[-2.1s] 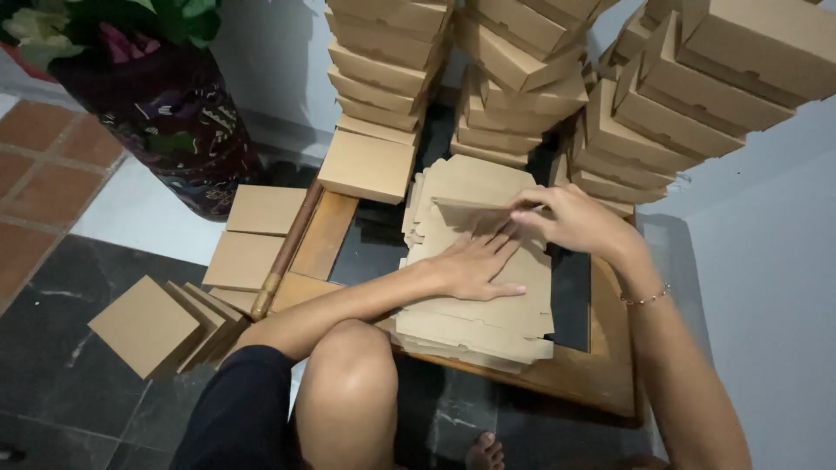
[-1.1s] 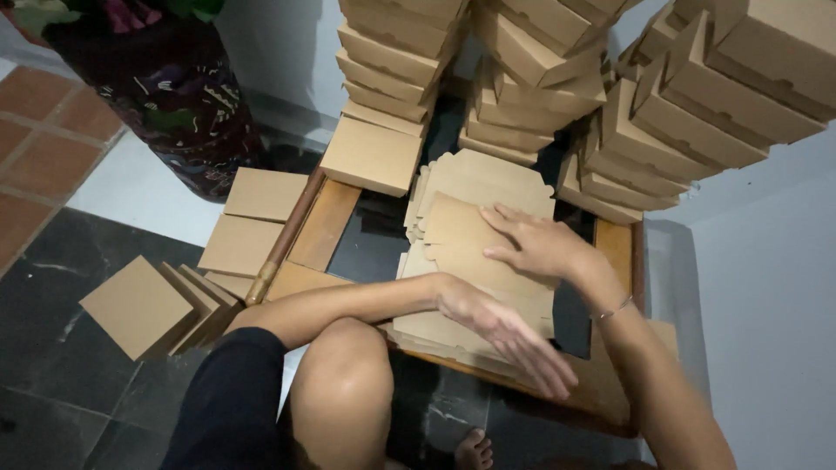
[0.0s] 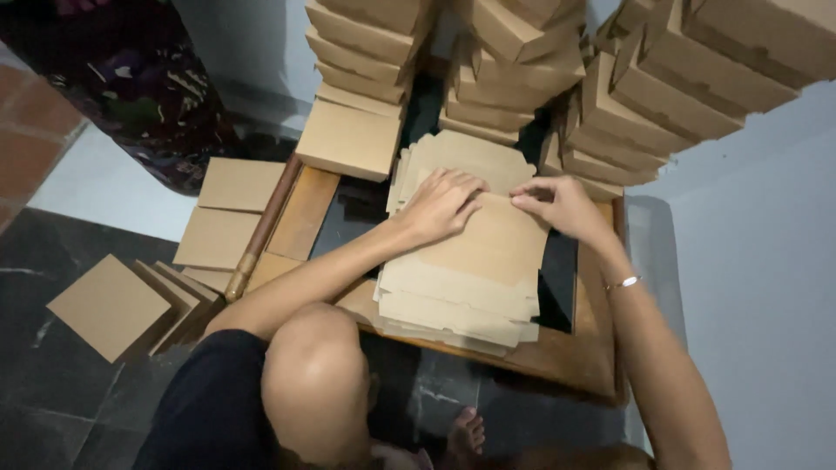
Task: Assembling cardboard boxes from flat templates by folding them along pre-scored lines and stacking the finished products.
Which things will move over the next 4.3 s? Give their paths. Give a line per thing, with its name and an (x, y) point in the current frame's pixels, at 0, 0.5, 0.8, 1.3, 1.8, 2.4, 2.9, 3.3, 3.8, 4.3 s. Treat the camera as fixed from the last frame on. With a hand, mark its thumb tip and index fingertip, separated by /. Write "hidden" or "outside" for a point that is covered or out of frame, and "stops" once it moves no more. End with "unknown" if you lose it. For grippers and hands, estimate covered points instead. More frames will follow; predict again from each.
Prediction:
flat cardboard box template: (481, 239) (480, 226) (467, 228) (476, 232) (476, 241) (478, 229) (475, 229) (475, 226) (474, 226) (467, 223)
left hand: (480, 204)/(484, 192) (471, 181)/(464, 172) (465, 191)/(458, 186) (468, 192)/(461, 188) (488, 224)/(486, 204) (504, 251)/(487, 206) (504, 275)/(506, 229) (503, 277)/(507, 228) (503, 283)/(501, 232) (499, 279)/(495, 233)
right hand: (514, 205)/(516, 194) (520, 198)/(521, 191) (480, 231)/(491, 195) (458, 267)/(458, 225) (509, 225)/(498, 209) (516, 209)/(514, 205) (514, 212)/(518, 204) (506, 209)/(514, 202) (484, 200)/(494, 194) (436, 190)/(449, 183)

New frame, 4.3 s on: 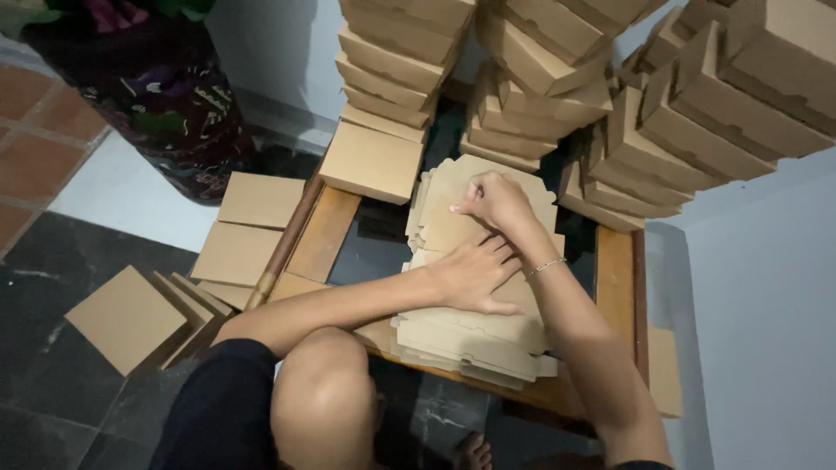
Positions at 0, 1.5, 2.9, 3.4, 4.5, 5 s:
left hand: (520, 311)/(516, 262) (525, 297)/(531, 258) (529, 295)/(522, 284) (532, 289)/(529, 281) (526, 301)/(525, 284) (524, 309)/(527, 284)
right hand: (458, 215)/(471, 209) (528, 236)/(527, 230) (533, 249)/(501, 218) (574, 257)/(536, 241) (519, 229)/(499, 224) (527, 248)/(495, 225)

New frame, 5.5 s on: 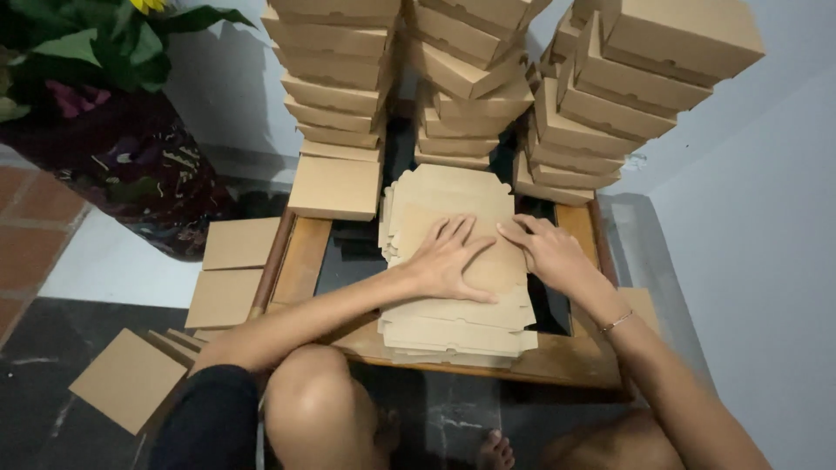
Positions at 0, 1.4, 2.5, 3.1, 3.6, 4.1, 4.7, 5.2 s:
flat cardboard box template: (464, 251) (459, 247) (471, 242) (476, 256) (463, 270) (466, 271) (474, 278) (477, 279)
left hand: (492, 303)/(494, 239) (493, 206)/(477, 201) (486, 215)/(488, 219) (474, 248)/(496, 230) (463, 258)/(493, 238) (471, 245)/(473, 214) (468, 249)/(467, 226) (478, 235)/(478, 233)
right hand: (527, 242)/(501, 237) (466, 277)/(465, 246) (470, 279)/(475, 252) (466, 291)/(472, 267) (465, 314)/(476, 313) (499, 262)/(498, 239) (519, 235)/(518, 228) (515, 242)/(526, 227)

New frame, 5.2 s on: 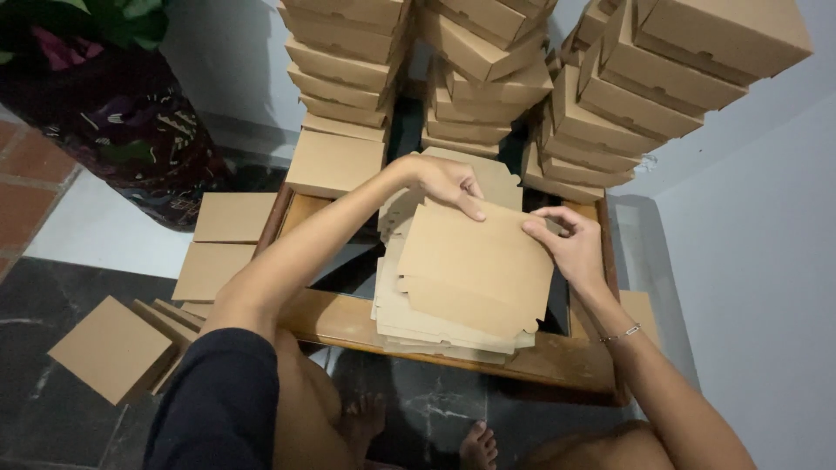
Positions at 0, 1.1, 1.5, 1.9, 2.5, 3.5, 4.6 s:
left hand: (482, 220)/(481, 218) (484, 202)/(485, 209) (479, 202)/(478, 210) (496, 206)/(489, 218) (509, 209)/(508, 214) (502, 221)/(498, 216) (497, 319)/(528, 275)
right hand: (519, 230)/(532, 215) (526, 226)/(533, 215) (526, 223)/(528, 213) (522, 223)/(525, 213) (525, 219)/(523, 212) (515, 234)/(520, 221) (503, 221)/(505, 217)

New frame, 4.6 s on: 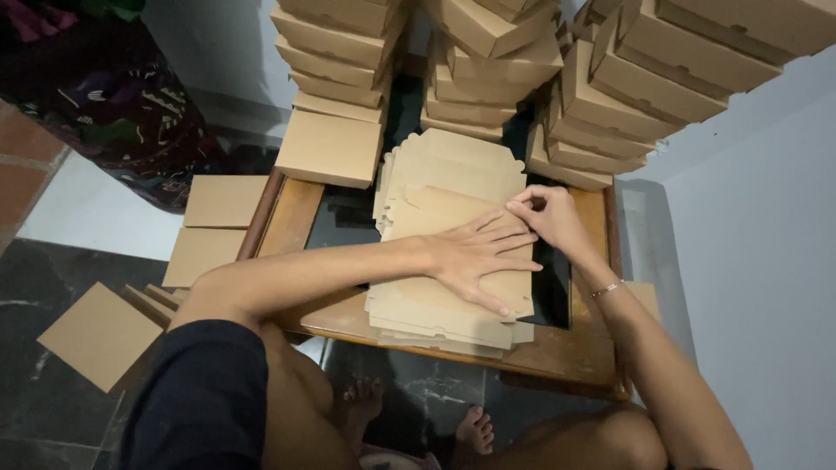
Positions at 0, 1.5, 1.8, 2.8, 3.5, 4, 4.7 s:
flat cardboard box template: (468, 248) (458, 249) (454, 247) (453, 247) (452, 248) (450, 244) (461, 247)
left hand: (501, 315)/(534, 269) (499, 316)/(533, 270) (498, 313)/(524, 269) (502, 314)/(518, 269) (499, 312)/(519, 269) (503, 309)/(515, 269) (506, 307)/(534, 264)
right hand: (508, 211)/(511, 206) (460, 199)/(468, 186) (451, 196)/(459, 188) (443, 195)/(454, 188) (441, 192)/(450, 185) (420, 186)/(438, 179) (483, 200)/(503, 199)

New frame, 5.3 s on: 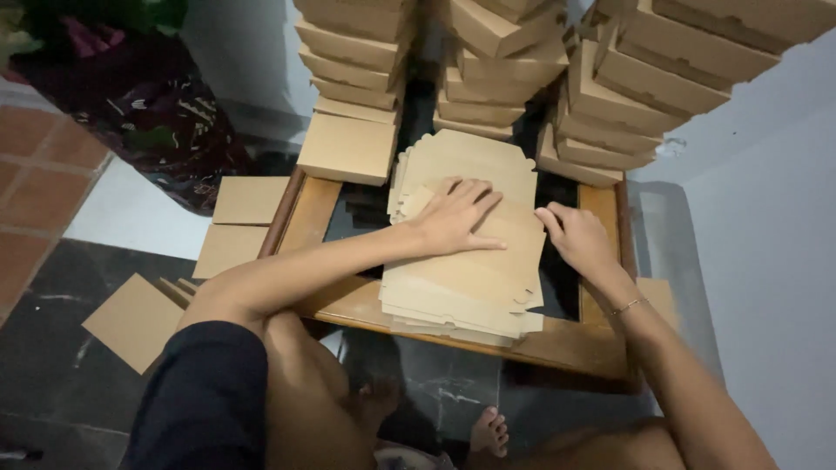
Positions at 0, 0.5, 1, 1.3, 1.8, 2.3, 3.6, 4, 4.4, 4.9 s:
flat cardboard box template: (473, 248) (468, 242) (469, 242) (477, 220) (492, 210) (501, 199) (500, 228) (470, 280) (482, 244) (466, 238)
left hand: (505, 249)/(499, 194) (501, 216)/(500, 190) (438, 181)/(464, 185) (459, 149)/(472, 173) (457, 200)/(461, 177) (466, 178)/(452, 171) (396, 114)/(455, 144) (490, 203)/(495, 164) (478, 172)/(484, 139) (466, 156)/(473, 139)
right hand: (535, 212)/(549, 230) (525, 262)/(528, 227) (544, 256)/(540, 224) (562, 216)/(546, 215) (575, 195)/(562, 217) (544, 227)/(547, 207) (577, 192)/(573, 181) (520, 219)/(528, 201) (551, 187)/(563, 167) (520, 174)/(522, 156)

